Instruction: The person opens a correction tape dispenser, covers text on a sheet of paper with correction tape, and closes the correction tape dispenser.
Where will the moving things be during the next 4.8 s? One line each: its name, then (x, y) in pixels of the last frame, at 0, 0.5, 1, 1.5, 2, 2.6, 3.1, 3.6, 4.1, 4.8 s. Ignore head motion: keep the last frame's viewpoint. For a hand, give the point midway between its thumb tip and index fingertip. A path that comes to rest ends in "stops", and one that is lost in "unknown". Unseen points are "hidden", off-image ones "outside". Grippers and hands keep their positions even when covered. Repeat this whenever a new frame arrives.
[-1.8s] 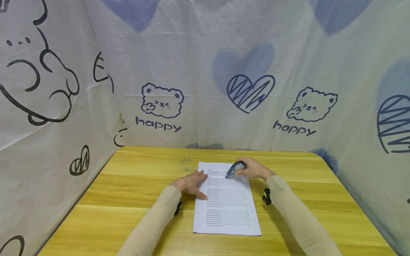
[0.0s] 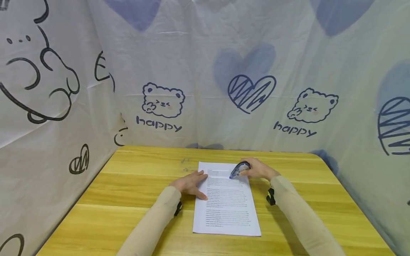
blue correction tape dispenser: (240, 169) (241, 170) (241, 169) (239, 168) (241, 167) (242, 167) (242, 171) (241, 171) (238, 170) (225, 172)
right hand: (236, 169) (237, 169) (236, 167) (234, 165) (235, 166) (238, 163) (237, 167) (236, 170) (233, 170) (221, 172)

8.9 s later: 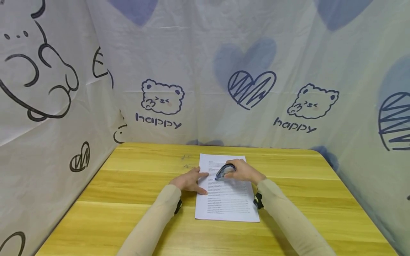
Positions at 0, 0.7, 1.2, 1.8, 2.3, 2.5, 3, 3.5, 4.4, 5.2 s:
blue correction tape dispenser: (226, 171) (227, 171) (229, 172) (231, 172) (232, 172) (233, 171) (234, 172) (236, 172) (238, 172) (242, 172)
right hand: (221, 171) (223, 172) (224, 172) (226, 172) (228, 172) (228, 172) (230, 172) (232, 172) (235, 172) (237, 172)

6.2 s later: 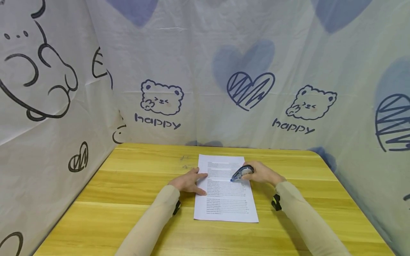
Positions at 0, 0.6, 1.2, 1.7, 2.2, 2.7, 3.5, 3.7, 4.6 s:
blue correction tape dispenser: (242, 173) (244, 173) (240, 171) (241, 171) (244, 169) (245, 169) (239, 175) (239, 174) (233, 176)
printed white paper: (224, 188) (224, 188) (224, 188) (224, 188) (224, 188) (225, 185) (225, 182) (226, 184) (226, 179)
right hand: (238, 173) (239, 172) (236, 171) (236, 171) (239, 170) (240, 169) (234, 174) (234, 173) (228, 176)

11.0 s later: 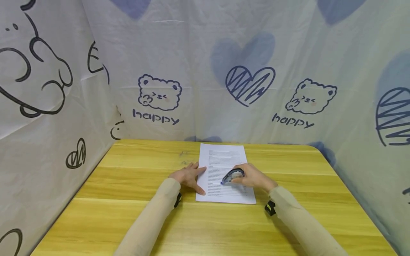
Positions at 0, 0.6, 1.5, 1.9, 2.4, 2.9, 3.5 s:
blue correction tape dispenser: (233, 176) (234, 176) (236, 176) (238, 176) (239, 176) (241, 176) (243, 176)
right hand: (228, 176) (229, 176) (232, 176) (233, 177) (234, 176) (236, 176) (238, 177)

